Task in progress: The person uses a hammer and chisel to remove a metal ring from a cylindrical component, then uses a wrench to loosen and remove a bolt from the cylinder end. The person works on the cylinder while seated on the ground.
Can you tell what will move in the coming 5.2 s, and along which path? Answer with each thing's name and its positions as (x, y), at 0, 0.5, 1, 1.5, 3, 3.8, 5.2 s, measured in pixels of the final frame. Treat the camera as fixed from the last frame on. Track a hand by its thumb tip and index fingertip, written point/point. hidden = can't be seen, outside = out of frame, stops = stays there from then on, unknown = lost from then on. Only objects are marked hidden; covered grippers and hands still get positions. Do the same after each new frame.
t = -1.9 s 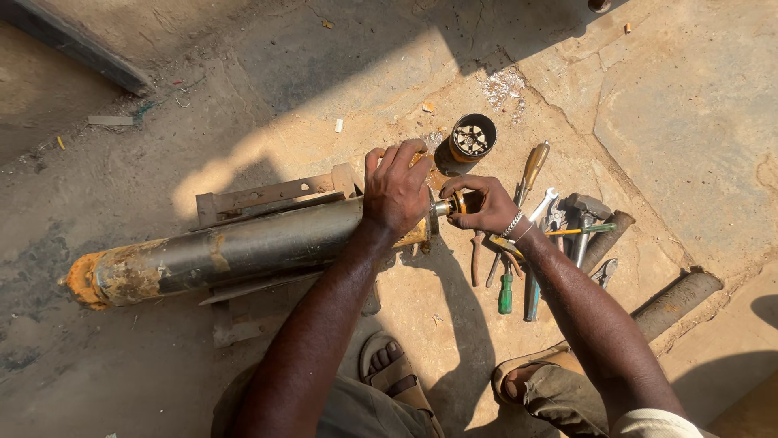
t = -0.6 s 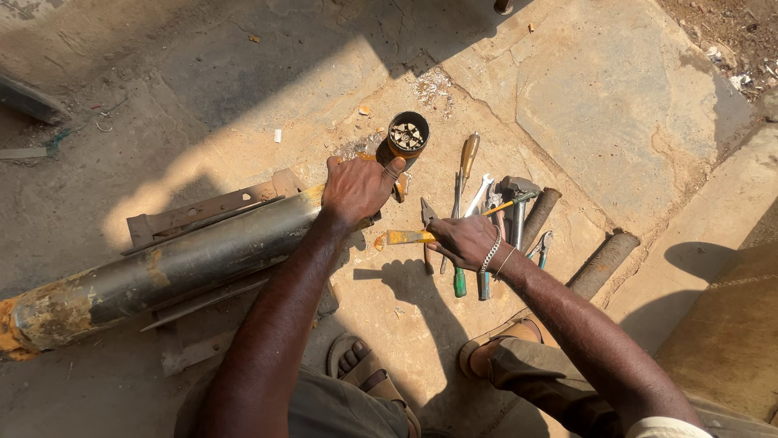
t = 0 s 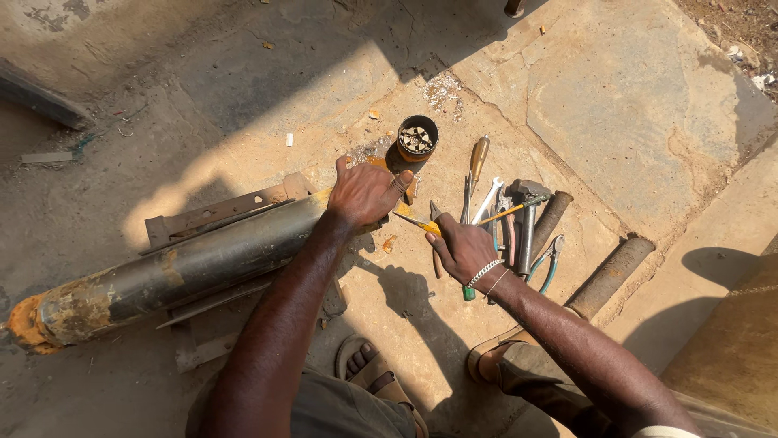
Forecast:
long rusty metal cylinder: (207, 262) (196, 253) (219, 239) (211, 263) stops
yellow flat chisel: (423, 225) (424, 210) (469, 187) (427, 133) (423, 123) (446, 223) (428, 238)
round metal ring with hub: (408, 190) (411, 180) (431, 168) (427, 188) (422, 189) (417, 183) (416, 186)
left hand: (412, 170)/(379, 204) (418, 161)/(380, 197) (440, 137)/(403, 176) (421, 182)/(428, 178) (414, 174)/(415, 172) (420, 261)/(426, 274) (418, 169)/(397, 176)
right hand: (428, 236)/(442, 231) (434, 227)/(448, 219) (474, 197)/(489, 196) (449, 137)/(439, 123) (449, 140)/(431, 135) (459, 225)/(460, 213) (439, 237)/(444, 229)

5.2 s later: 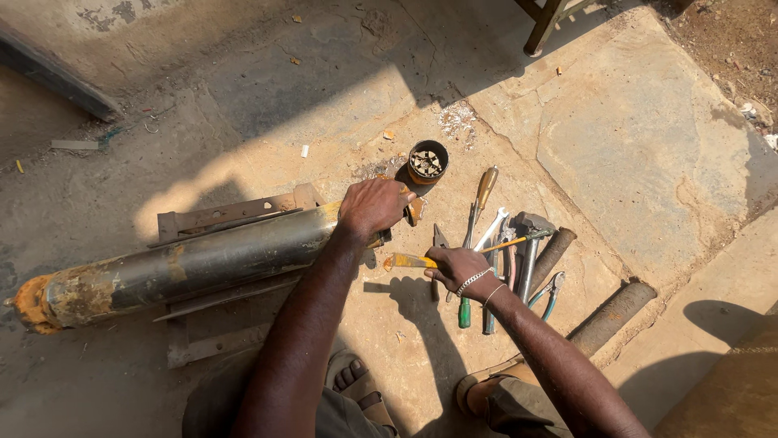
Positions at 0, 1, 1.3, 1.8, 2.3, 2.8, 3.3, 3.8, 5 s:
yellow flat chisel: (418, 262) (421, 159) (424, 146) (434, 179) (453, 258) (427, 296) (424, 293) (423, 279) (410, 285)
round metal ring with hub: (412, 211) (417, 206) (420, 206) (421, 203) (433, 186) (414, 207) stops
left hand: (414, 195)/(394, 200) (428, 185)/(420, 182) (432, 187)/(431, 197) (427, 186)/(431, 196) (442, 193)/(432, 185) (418, 200)/(409, 186) (417, 202)/(405, 190) stops
right hand: (430, 263)/(435, 255) (435, 164)/(433, 152) (446, 149)/(440, 146) (461, 161)/(455, 158) (460, 270)/(467, 260) (440, 287)/(442, 273) (436, 296)/(448, 285) (431, 286)/(445, 274) (418, 282)/(429, 270)

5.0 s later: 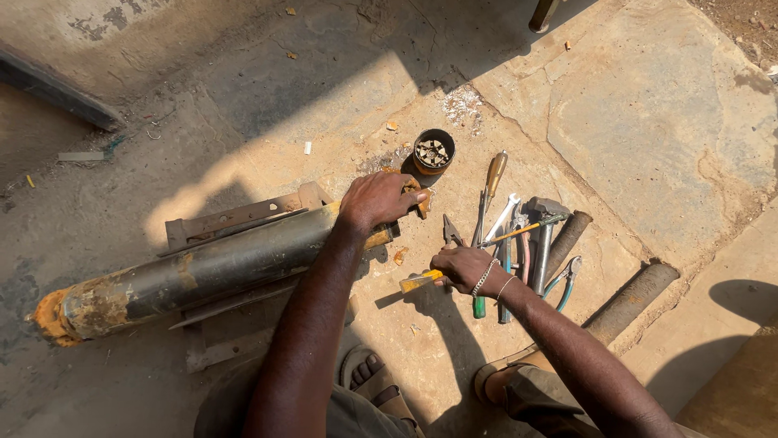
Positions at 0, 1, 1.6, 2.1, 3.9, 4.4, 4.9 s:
long rusty metal cylinder: (216, 268) (216, 268) (226, 265) (218, 282) (224, 282) (222, 282) (208, 284)
yellow flat chisel: (423, 280) (447, 284) (460, 283) stops
round metal ring with hub: (422, 201) (441, 150) stops
left hand: (425, 197)/(408, 184) (402, 172)/(398, 157) (368, 203)/(364, 175) (350, 239)/(335, 208) (364, 234)/(341, 207) (365, 236)/(342, 208) (346, 239)/(328, 212)
right hand: (431, 275)/(442, 263) (467, 286)/(458, 270) (419, 213)/(409, 206) (404, 220)/(407, 216) (432, 194)/(434, 187) unknown

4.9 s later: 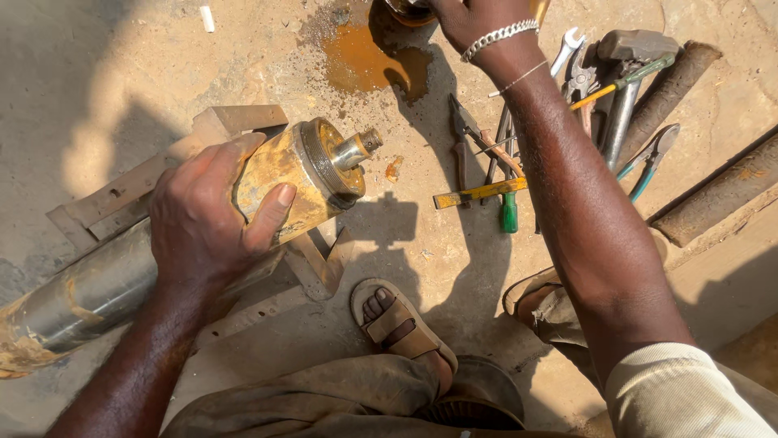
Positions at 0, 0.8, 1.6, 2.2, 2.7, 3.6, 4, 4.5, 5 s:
long rusty metal cylinder: (152, 255) (207, 277) (224, 241) (232, 230) (230, 234) (231, 233) (237, 226) (182, 260) (178, 264)
long yellow screwdriver with green handle: (602, 92) (602, 92) (602, 158) (678, 187) stops
left hand: (288, 188)/(249, 144) (273, 230)/(239, 173) (269, 222)/(259, 175) (261, 219)/(240, 166) (262, 221)/(237, 168) (252, 225)/(250, 178) (265, 216)/(243, 163) (285, 212)/(255, 152) (290, 207)/(258, 145)
right hand: outside/(418, 5) (325, 111)/(303, 74) (611, 166)/(595, 144) (575, 139)/(571, 114) (572, 140)/(575, 98) (623, 117)/(609, 104) (601, 111)/(596, 106) (602, 113)/(601, 102) (589, 138)/(580, 125)

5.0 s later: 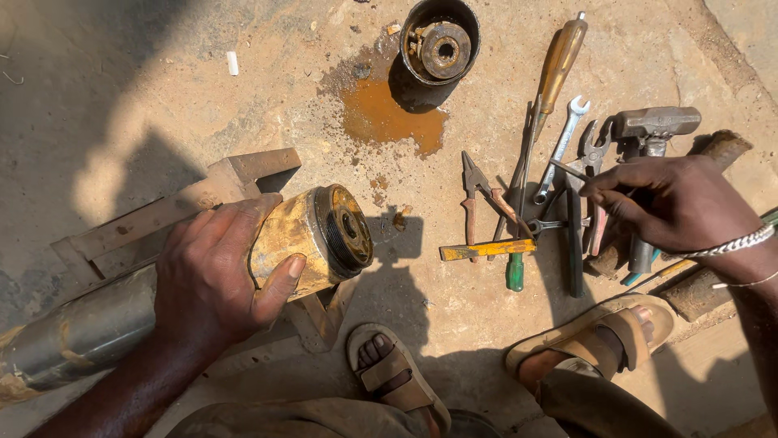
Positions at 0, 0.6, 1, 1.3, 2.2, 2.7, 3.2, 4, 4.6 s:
long rusty metal cylinder: (176, 302) (201, 290) (253, 264) (253, 262) (145, 305) (156, 285) (143, 288) (157, 285) (158, 288)
L-shaped hex key: (571, 172) (389, 224) (358, 265) (359, 271) (430, 247) (445, 219) (422, 165) (430, 169) (437, 172)
left hand: (296, 263)/(270, 199) (280, 271)/(257, 207) (277, 282)/(250, 217) (279, 286)/(250, 220) (335, 221)/(291, 172) (352, 200)/(305, 165) (294, 270)/(193, 171) (279, 294)/(197, 191) (276, 296)/(202, 203)
right hand: (602, 207)/(593, 192) (398, 243)/(399, 223) (372, 273)/(366, 269) (370, 277)/(371, 286) (404, 206)/(416, 228) (421, 186)/(427, 195) (409, 184)/(418, 172) (404, 176)/(415, 183) (450, 157)/(430, 106)

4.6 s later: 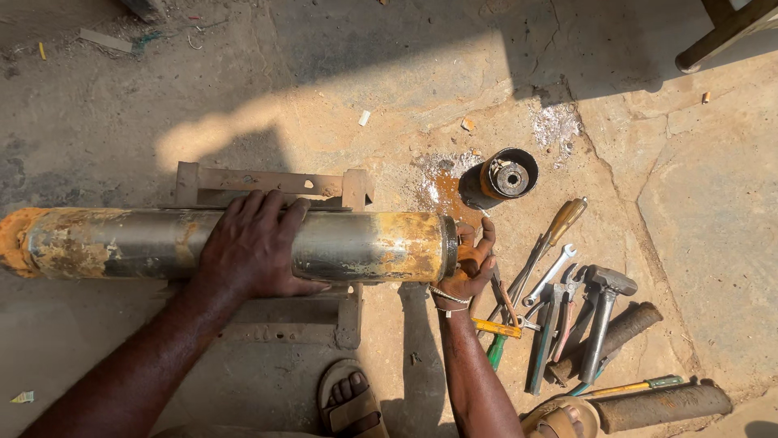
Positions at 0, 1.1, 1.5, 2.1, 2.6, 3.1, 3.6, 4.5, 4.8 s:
L-shaped hex key: (472, 257) (450, 230) (445, 270) (451, 230) (454, 294) (441, 233) (413, 253) (414, 254) (435, 261)
left hand: (317, 296)/(300, 199) (306, 286)/(288, 194) (303, 285)/(282, 197) (308, 288)/(291, 193) (299, 286)/(281, 198) (292, 285)/(273, 198) stops
right hand: (489, 249)/(481, 213) (471, 252)/(442, 217) (475, 267)/(448, 246) (493, 252)/(460, 220) (494, 269)/(443, 248) (473, 262)/(432, 231) (437, 252)/(419, 265) (427, 237)/(419, 254) (462, 268)/(419, 263)

